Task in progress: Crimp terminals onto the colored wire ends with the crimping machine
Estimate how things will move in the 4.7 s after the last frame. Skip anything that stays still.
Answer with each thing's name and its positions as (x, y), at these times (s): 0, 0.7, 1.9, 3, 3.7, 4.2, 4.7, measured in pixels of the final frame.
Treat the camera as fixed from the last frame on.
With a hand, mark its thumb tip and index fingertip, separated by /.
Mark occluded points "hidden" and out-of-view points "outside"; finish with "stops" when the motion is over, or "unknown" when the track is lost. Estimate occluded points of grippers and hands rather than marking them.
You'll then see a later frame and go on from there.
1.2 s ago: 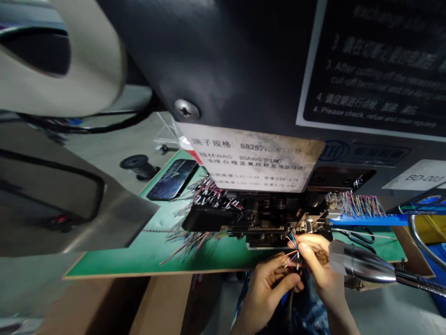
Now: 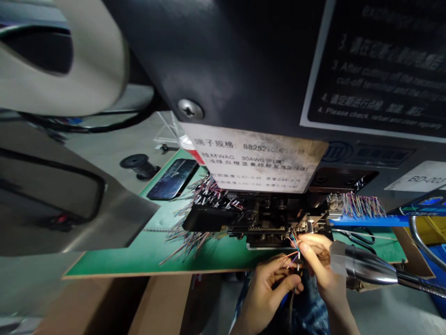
left hand: (304, 276)/(300, 276) (296, 295)/(297, 291) (298, 287)/(299, 285) (297, 276)/(298, 273) stops
right hand: (299, 244)/(293, 241) (298, 255)/(298, 261) (300, 250)/(294, 251) (299, 244)/(294, 239) (299, 244)/(294, 241) (298, 244)/(293, 241) (299, 252)/(299, 253)

